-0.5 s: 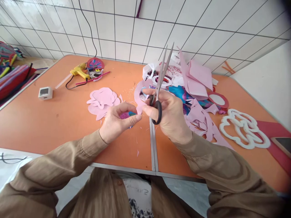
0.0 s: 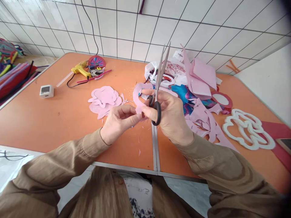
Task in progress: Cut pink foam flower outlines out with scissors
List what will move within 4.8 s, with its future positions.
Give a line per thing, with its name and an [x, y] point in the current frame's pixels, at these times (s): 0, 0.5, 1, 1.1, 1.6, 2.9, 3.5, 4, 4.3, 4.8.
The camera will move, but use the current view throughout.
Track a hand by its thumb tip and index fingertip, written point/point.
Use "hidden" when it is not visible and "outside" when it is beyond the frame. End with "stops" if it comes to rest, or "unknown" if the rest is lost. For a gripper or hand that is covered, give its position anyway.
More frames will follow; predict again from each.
black-handled scissors: [157, 90] [154, 91] [151, 93] [150, 93] [150, 94] [181, 122] [173, 119] [163, 119] [161, 118] [159, 118]
pink foam flower outline: [139, 102] [138, 102] [139, 106] [138, 107] [139, 108] [136, 116] [132, 103] [129, 99] [128, 98] [126, 98]
left hand: [147, 114]/[143, 119] [149, 117]/[139, 119] [148, 117]/[140, 119] [146, 117]/[139, 119] [146, 116]/[141, 117] [135, 119]/[132, 123] [137, 107]/[132, 110] [133, 101]/[130, 107] stops
right hand: [138, 107]/[141, 94] [137, 109]/[139, 95] [139, 111]/[138, 98] [140, 112]/[138, 99] [140, 111]/[138, 100] [168, 130]/[168, 125] [169, 132]/[160, 122] [164, 122]/[159, 121] [167, 120]/[161, 124] [165, 120]/[158, 123]

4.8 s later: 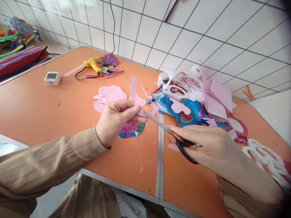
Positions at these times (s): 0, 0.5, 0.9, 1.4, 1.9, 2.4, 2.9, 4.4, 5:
left hand: [149, 106]/[140, 112] [145, 106]/[141, 112] [144, 107]/[140, 112] [144, 105]/[137, 114] [142, 103]/[137, 111] [147, 105]/[138, 111] [148, 105]/[138, 110] [146, 102]/[137, 109] [149, 104]/[138, 110]
right hand: [179, 136]/[169, 138] [177, 135]/[164, 132] [175, 135]/[165, 131] [168, 137]/[163, 129] [166, 138]/[161, 131] [174, 133]/[164, 129] [176, 134]/[165, 129] [165, 139]/[161, 131] [165, 136]/[163, 130]

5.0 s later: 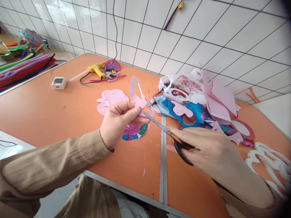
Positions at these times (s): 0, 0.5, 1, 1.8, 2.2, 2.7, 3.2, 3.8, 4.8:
black-handled scissors: [170, 133] [173, 132] [179, 137] [187, 145] [186, 151] [184, 151] stops
pink foam flower outline: [140, 102] [140, 103] [148, 117] [149, 122] [151, 130] [152, 132] [152, 131] [151, 130] [151, 133]
left hand: [151, 106]/[140, 112] [147, 107]/[141, 114] [152, 114]/[144, 122] [150, 121]/[142, 132] [151, 129]/[144, 136] [151, 130]/[142, 137] [150, 129]/[143, 136] [149, 129]/[143, 136] [147, 131]/[139, 137]

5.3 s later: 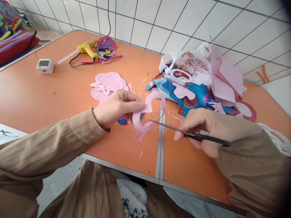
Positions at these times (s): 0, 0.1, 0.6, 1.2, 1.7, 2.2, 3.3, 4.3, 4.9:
black-handled scissors: [186, 133] [184, 129] [190, 129] [186, 137] [151, 127] [160, 131] stops
pink foam flower outline: [148, 109] [147, 105] [144, 100] [133, 82] [163, 68] [202, 71] [197, 72] [196, 73] [209, 69]
left hand: [147, 105]/[138, 115] [147, 100]/[138, 111] [147, 98]/[136, 107] [136, 80]/[130, 93] [167, 63]/[156, 81] [214, 61]/[192, 84] [206, 68]/[191, 87] [213, 73]/[188, 90] [215, 85]/[194, 94]
right hand: [206, 161]/[175, 142] [194, 155]/[171, 137] [200, 155]/[174, 136] [182, 152]/[173, 134] [159, 133]/[160, 133] [186, 128]/[177, 123] [190, 81]/[191, 88] [199, 71]/[197, 85] [205, 65]/[210, 78]

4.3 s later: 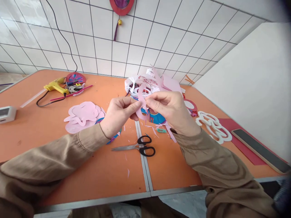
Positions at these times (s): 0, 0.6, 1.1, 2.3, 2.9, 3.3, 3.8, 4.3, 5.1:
pink foam flower outline: [142, 101] [148, 97] [147, 98] [148, 109] [148, 106] [147, 106] [147, 106] [148, 106] [141, 115]
left hand: [149, 101]/[142, 112] [153, 108]/[148, 113] [147, 103]/[145, 110] [150, 105]/[147, 114] [147, 101]/[140, 111] [144, 100]/[140, 109] [145, 103]/[139, 110] [142, 101]/[136, 108] [143, 105]/[139, 114]
right hand: [143, 100]/[146, 107] [146, 95]/[150, 102] [145, 94]/[148, 104] [152, 89]/[154, 95] [155, 86]/[157, 93] [155, 87]/[156, 93] [155, 87]/[157, 94] [154, 90]/[154, 93] [146, 104]/[142, 101]

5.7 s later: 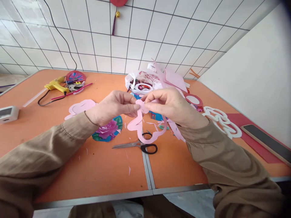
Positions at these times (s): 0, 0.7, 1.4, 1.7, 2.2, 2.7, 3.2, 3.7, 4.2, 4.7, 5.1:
left hand: [150, 111]/[141, 112] [148, 106]/[140, 110] [148, 110]/[143, 113] [147, 109]/[141, 108] [149, 109]/[142, 106] [147, 109]/[142, 106] [149, 110]/[144, 106] [149, 110]/[138, 107] [144, 98]/[135, 101] [145, 99]/[135, 102] [147, 97]/[135, 101]

